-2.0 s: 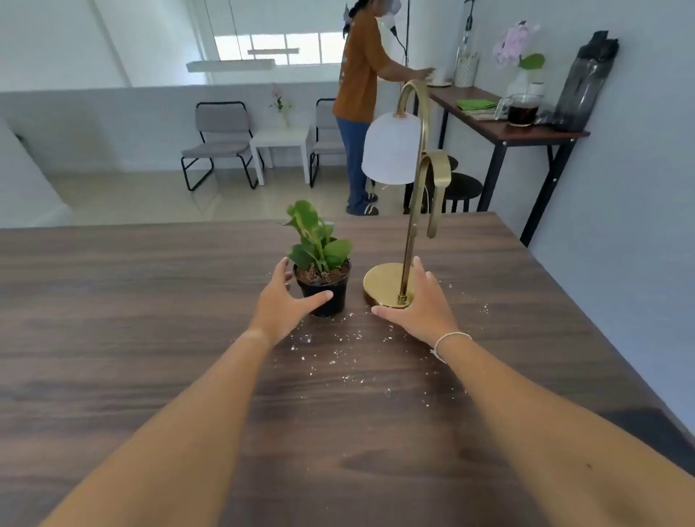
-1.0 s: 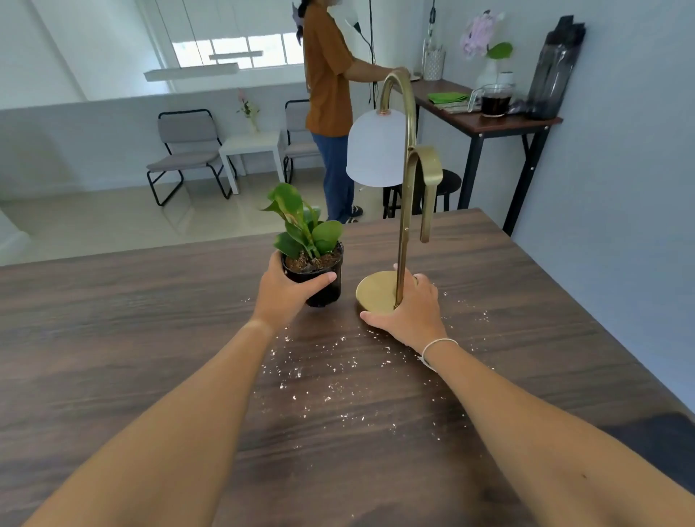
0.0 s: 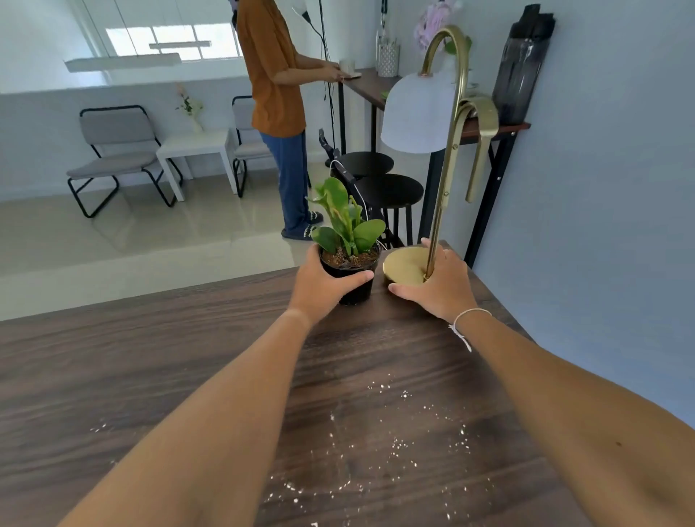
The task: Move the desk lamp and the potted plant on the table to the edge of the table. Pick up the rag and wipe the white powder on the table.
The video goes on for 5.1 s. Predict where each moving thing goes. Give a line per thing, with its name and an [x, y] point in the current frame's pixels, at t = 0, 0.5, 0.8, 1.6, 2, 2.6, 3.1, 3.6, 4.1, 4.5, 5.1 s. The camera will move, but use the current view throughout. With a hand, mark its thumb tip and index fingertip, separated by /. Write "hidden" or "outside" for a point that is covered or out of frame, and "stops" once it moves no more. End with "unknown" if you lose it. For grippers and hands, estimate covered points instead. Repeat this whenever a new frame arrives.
gold desk lamp with white shade: [447, 168] [449, 175] [444, 195] stops
dark gray folded rag: outside outside outside outside outside outside outside [189, 472] [221, 446] [188, 415] [160, 419]
left hand: [372, 273]/[339, 243] [369, 280]/[321, 243] [358, 295]/[300, 255] outside outside outside outside [72, 422]/[94, 408] [63, 433]/[79, 395] [27, 458]/[38, 413] [7, 466]/[25, 418]
right hand: [388, 286]/[423, 244] [386, 290]/[424, 244] [397, 300]/[438, 245] [642, 515]/outside outside outside outside/[464, 503] [245, 404]/[249, 387] [150, 419]/[226, 370] [102, 418]/[170, 350] [81, 417]/[123, 363]

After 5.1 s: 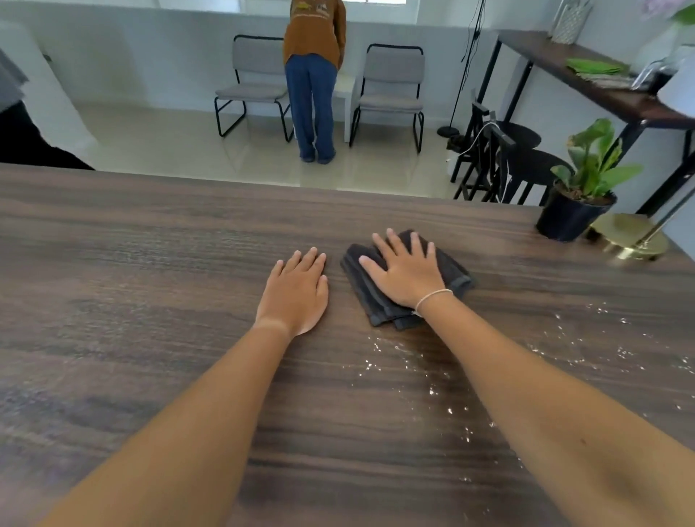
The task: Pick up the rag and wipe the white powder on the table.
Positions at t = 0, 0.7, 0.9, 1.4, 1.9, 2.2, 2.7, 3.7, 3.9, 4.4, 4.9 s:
dark gray folded rag: [404, 280] [380, 343] [454, 316] [470, 378] [500, 489] [510, 425] [578, 484] outside outside outside outside
left hand: [322, 273]/[321, 248] [287, 281]/[291, 256] [281, 294]/[284, 266] [286, 310]/[283, 277] [306, 330]/[304, 295] [358, 365]/[354, 324] [364, 438]/[353, 379] outside/[299, 499] outside/[297, 505] outside/[305, 485] [520, 499]/[509, 421]
right hand: [361, 259]/[374, 234] [332, 330]/[329, 285] [414, 291]/[417, 261] [419, 351]/[422, 306] [441, 479]/[419, 386] [445, 400]/[454, 343] [502, 439]/[515, 377] [433, 521]/[459, 443] outside/[382, 508] outside/[425, 507] [669, 482]/[674, 425]

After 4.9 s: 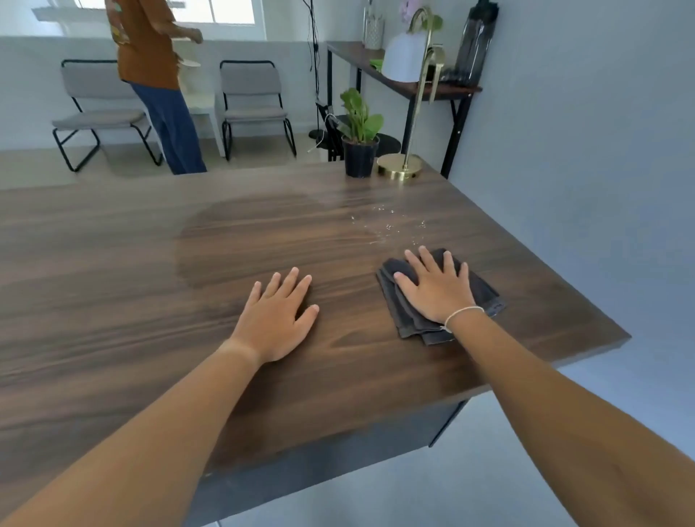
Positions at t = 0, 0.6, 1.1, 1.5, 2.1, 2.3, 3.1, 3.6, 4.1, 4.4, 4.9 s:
dark gray folded rag: [437, 297] [429, 239] [425, 221] [402, 227] [376, 212] [343, 220] [457, 262] [470, 267] [429, 216] [466, 221] [496, 261]
left hand: [314, 303]/[309, 270] [343, 255]/[332, 229] [317, 236]/[303, 214] [287, 210]/[276, 192] [279, 210]/[273, 193] [278, 210]/[272, 193] [299, 214]/[294, 197] [346, 229]/[335, 210] [373, 226]/[362, 206] [375, 226]/[364, 205] [373, 228]/[361, 210]
right hand: [397, 273]/[407, 250] [396, 226]/[399, 209] [394, 206]/[396, 193] [373, 214]/[367, 199] [349, 196]/[351, 184] [314, 206]/[314, 191] [423, 244]/[439, 218] [440, 257]/[434, 227] [401, 202]/[409, 188] [438, 208]/[437, 191] [468, 248]/[451, 226]

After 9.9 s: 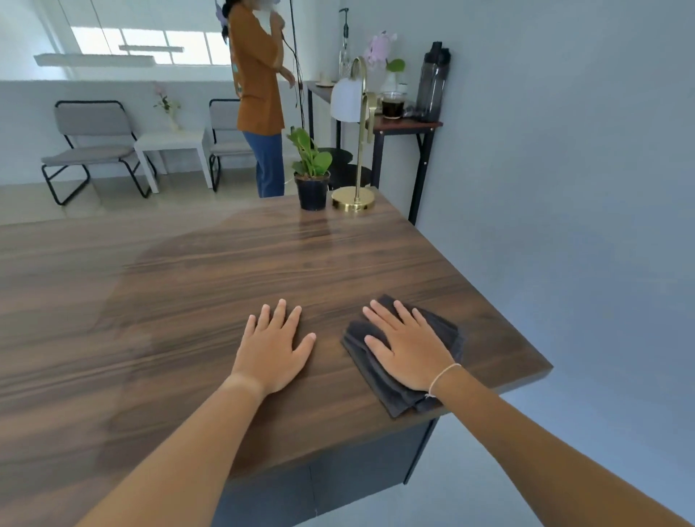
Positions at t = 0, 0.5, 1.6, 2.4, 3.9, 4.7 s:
dark gray folded rag: [403, 355] [493, 344] [478, 335] [357, 288] [207, 262] [174, 457]
left hand: [312, 330]/[298, 298] [325, 322]/[311, 292] [283, 283]/[269, 261] [230, 250]/[226, 235] [74, 284]/[71, 264] [78, 342]/[95, 312]
right hand: [367, 334]/[364, 303] [459, 315]/[464, 292] [401, 290]/[418, 271] [323, 260]/[341, 242] [159, 254]/[165, 236] [21, 470]/[61, 405]

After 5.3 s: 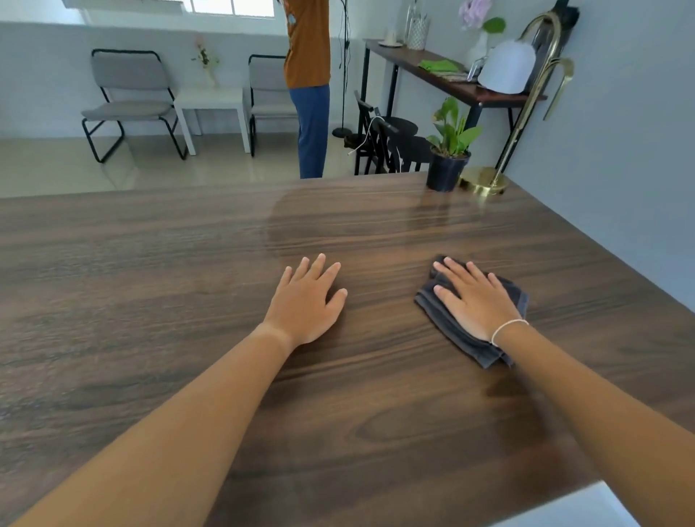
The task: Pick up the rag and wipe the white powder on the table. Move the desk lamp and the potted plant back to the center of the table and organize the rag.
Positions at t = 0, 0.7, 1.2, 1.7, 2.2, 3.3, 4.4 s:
small green plant in black pot: [451, 150] [451, 150] [451, 150] [451, 150] [451, 150] [447, 149] [369, 183]
gold desk lamp with white shade: [527, 109] [527, 109] [527, 109] [527, 109] [527, 109] [521, 112] [471, 119]
dark gray folded rag: [472, 311] [508, 251] [577, 364] [603, 308] [592, 300] stops
left hand: [343, 288]/[338, 259] [418, 267]/[404, 244] [439, 299]/[423, 270] [446, 305]/[431, 273] [446, 268]/[425, 244] [463, 176]/[436, 159] [393, 212]/[354, 192]
right hand: [438, 287]/[435, 262] [491, 232]/[487, 217] [565, 342]/[539, 307] [585, 283]/[580, 262] [547, 224]/[545, 211] [467, 187]/[487, 153] [421, 219]/[437, 187]

